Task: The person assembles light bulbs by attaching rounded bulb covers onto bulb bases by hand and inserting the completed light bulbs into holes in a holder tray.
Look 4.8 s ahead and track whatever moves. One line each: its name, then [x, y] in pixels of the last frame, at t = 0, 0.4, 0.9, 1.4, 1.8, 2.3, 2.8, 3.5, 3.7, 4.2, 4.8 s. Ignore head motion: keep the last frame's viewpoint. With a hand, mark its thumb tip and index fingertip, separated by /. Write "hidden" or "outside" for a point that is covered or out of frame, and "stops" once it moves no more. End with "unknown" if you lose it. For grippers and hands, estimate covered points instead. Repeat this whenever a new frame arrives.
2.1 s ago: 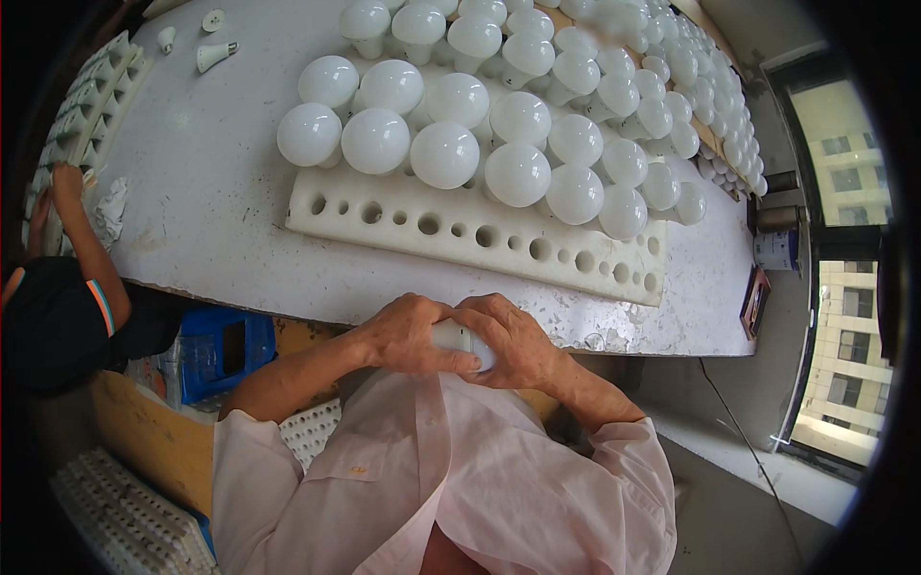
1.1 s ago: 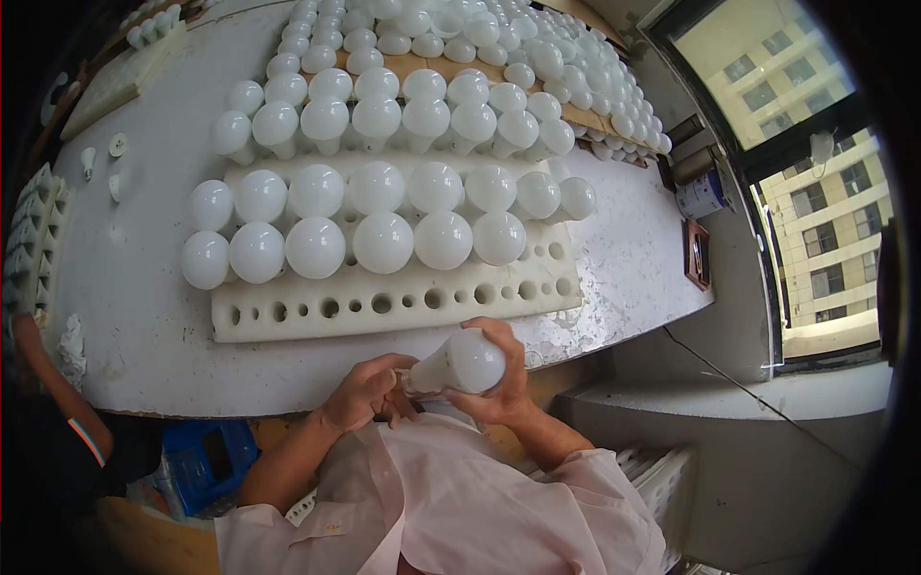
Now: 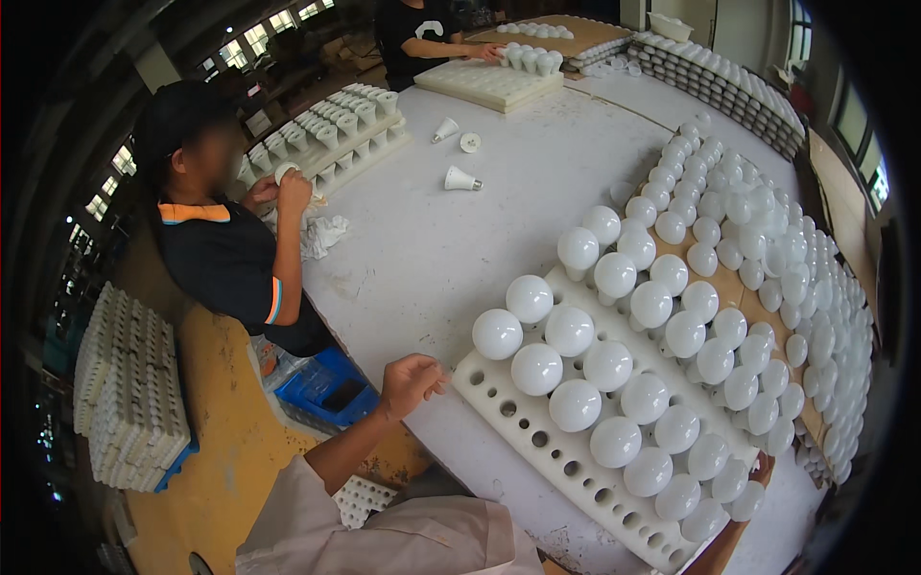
white conical bulb base: [460, 180] [460, 180] [460, 175] [449, 275] [452, 342] [451, 349] [392, 400] [520, 522] [520, 521] [503, 526] [497, 532]
rounded white bulb cover: hidden hidden hidden hidden hidden hidden outside [570, 546] [565, 544] [524, 545] [511, 554]
left hand: [439, 368]/[443, 369] [477, 222]/[483, 206] [479, 186]/[480, 183] [435, 283]/[429, 282] [444, 356]/[431, 342] [460, 365]/[448, 330] [390, 433]/[419, 398] [496, 549]/[533, 528] [497, 549]/[531, 527] [489, 548]/[503, 523] [486, 558]/[497, 530]
right hand: [794, 394]/[817, 369] [736, 463]/[756, 454] [737, 495]/[755, 493] [727, 551]/[743, 551] [710, 543]/[734, 551] [722, 555]/[739, 558] outside [535, 564]/[591, 523] [531, 563]/[585, 523] [495, 552]/[531, 510] [490, 549]/[501, 541]

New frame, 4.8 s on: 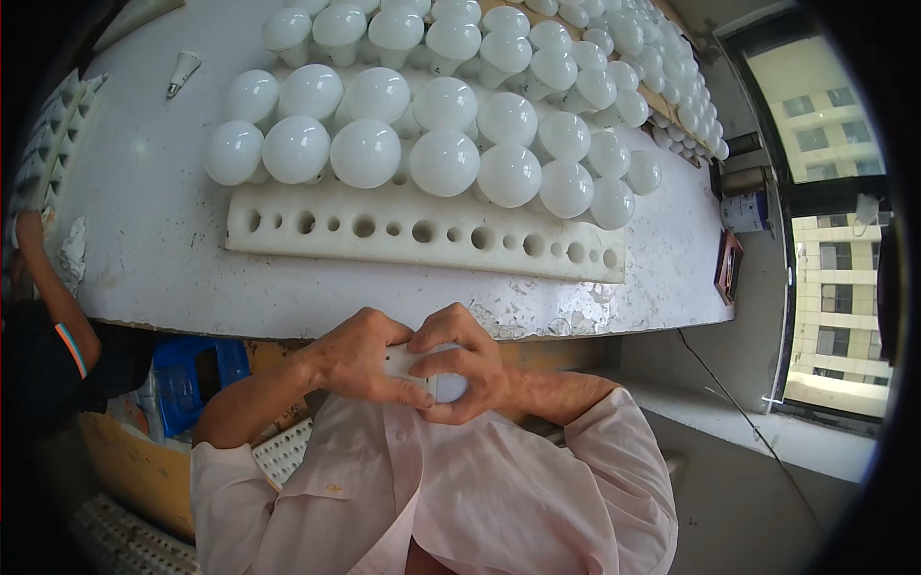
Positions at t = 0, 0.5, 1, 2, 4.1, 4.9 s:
white conical bulb base: [409, 367] [447, 324] hidden hidden hidden hidden
rounded white bulb cover: [449, 375] [492, 321] [646, 212] [653, 210] stops
white conical bulb base: [183, 72] [183, 72] [183, 72] [183, 72] [183, 348] [407, 314]
rounded white bulb cover: hidden hidden hidden hidden [691, 268] [492, 314]
left hand: [428, 402]/[409, 364] [445, 339]/[447, 338] [389, 320]/[393, 303] [240, 238]/[246, 223] [261, 336]/[251, 291] [439, 388]/[449, 342]
right hand: [423, 389]/[422, 372] [463, 348]/[507, 292] [616, 234]/[668, 206] [611, 278]/[624, 250] [687, 266]/[688, 250] [509, 353]/[485, 282]

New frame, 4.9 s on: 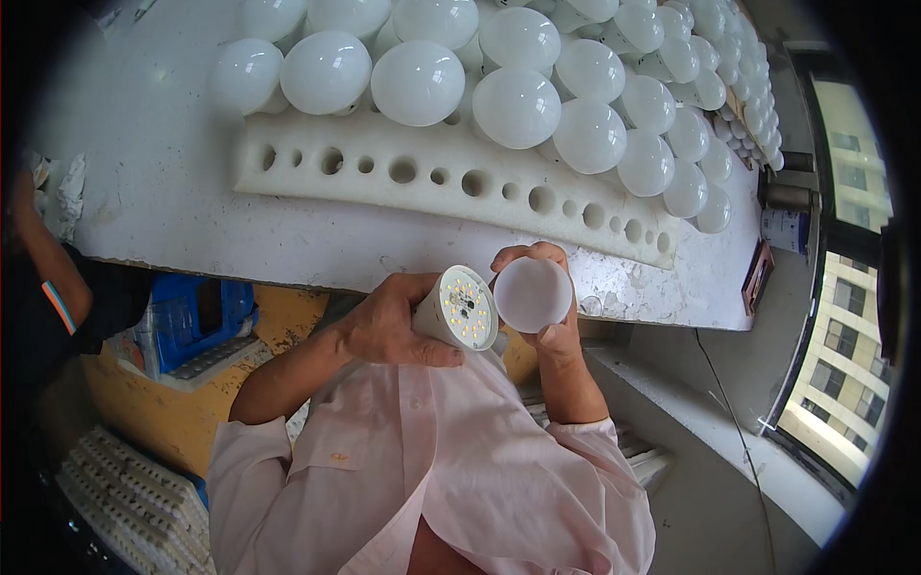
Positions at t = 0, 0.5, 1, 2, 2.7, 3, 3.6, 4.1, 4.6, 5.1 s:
white conical bulb base: [456, 309] [438, 318] [418, 338] hidden hidden hidden hidden hidden hidden hidden
rounded white bulb cover: [532, 293] [489, 318] [470, 339] [209, 151] [207, 162] stops
white conical bulb base: [166, 47] [166, 47] [166, 47] [166, 47] [166, 47] [166, 47] [166, 47] [166, 47] [167, 51] [143, 126]
left hand: [459, 367]/[477, 313] [451, 363]/[439, 314] [451, 371]/[439, 324] [301, 265]/[305, 251] [309, 200]/[282, 160] [295, 204]/[281, 185] [300, 204]/[282, 177] [236, 200]/[234, 162] [181, 58]/[160, 62] [162, 120]/[156, 117]
right hand: [543, 339]/[526, 251] [469, 362]/[471, 270] [441, 352]/[434, 306] [277, 187]/[219, 119] [536, 255]/[556, 209] [570, 257]/[593, 226] [664, 247]/[650, 231] [662, 266]/[664, 260] [686, 278]/[678, 274] [726, 78]/[745, 67]

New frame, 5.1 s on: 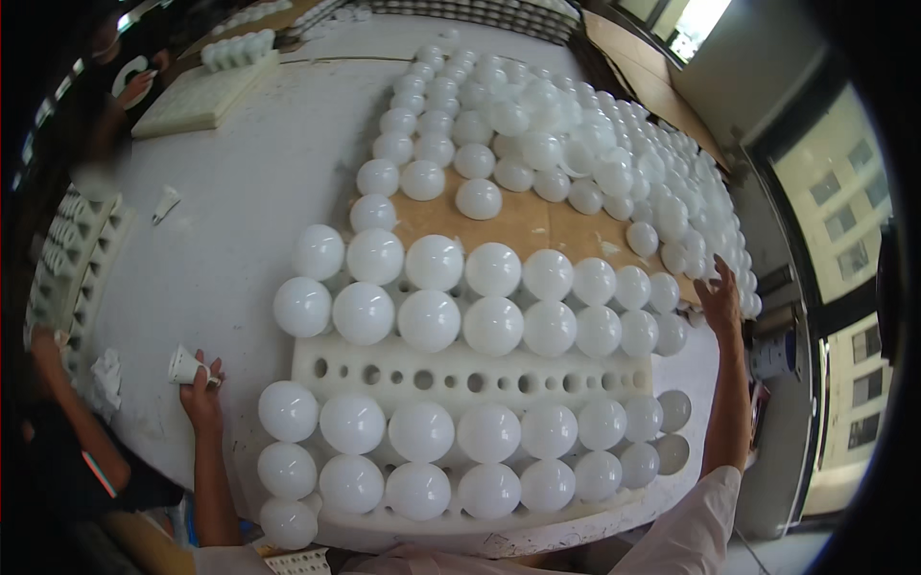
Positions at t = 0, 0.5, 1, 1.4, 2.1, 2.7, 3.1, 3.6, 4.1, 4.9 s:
white conical bulb base: [187, 368] [223, 429] [223, 432] [255, 503] [268, 494] outside outside outside outside outside
rounded white bulb cover: hidden hidden [695, 395] hidden hidden [602, 554] [495, 568] [484, 569] outside outside
left hand: [204, 366]/[197, 353] [256, 424]/[245, 406] [258, 424]/[246, 405] [287, 491]/[277, 469] [314, 480]/[298, 460] outside/[391, 554] outside outside/[452, 574] outside/[436, 572] outside/[433, 570]
right hand: [701, 287]/[720, 261] [702, 258]/[715, 244] [691, 389]/[712, 374] [667, 437]/[681, 427] [655, 455]/[659, 447] [593, 572]/[630, 515] outside/[503, 529] outside/[491, 536] outside/[439, 552] outside/[427, 569]

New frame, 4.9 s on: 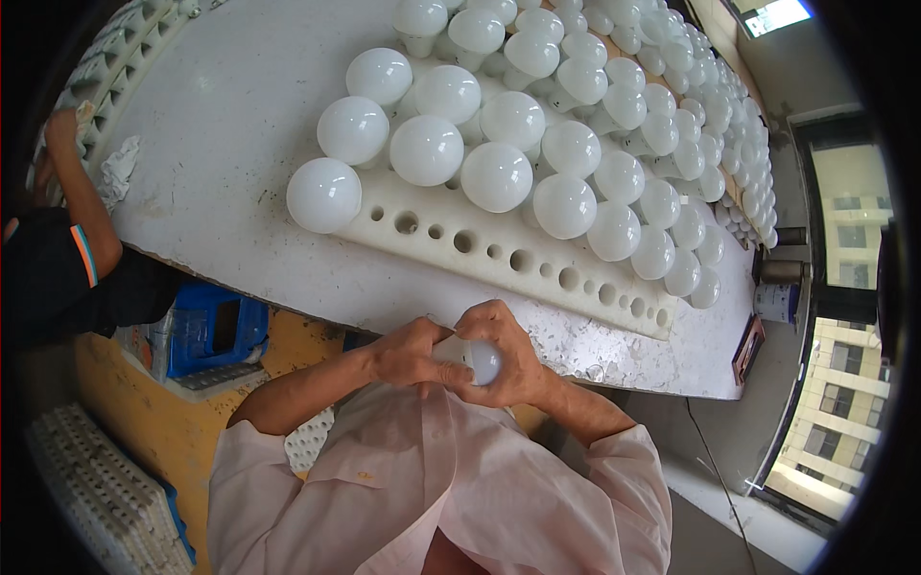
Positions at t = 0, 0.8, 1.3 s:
rounded white bulb cover: [484, 362] [410, 224] [410, 224]
left hand: [469, 382]/[452, 369] [327, 257]/[305, 221] [345, 256]/[333, 229]
right hand: [456, 379]/[461, 341] [488, 304]/[514, 276] [684, 347]/[698, 345]

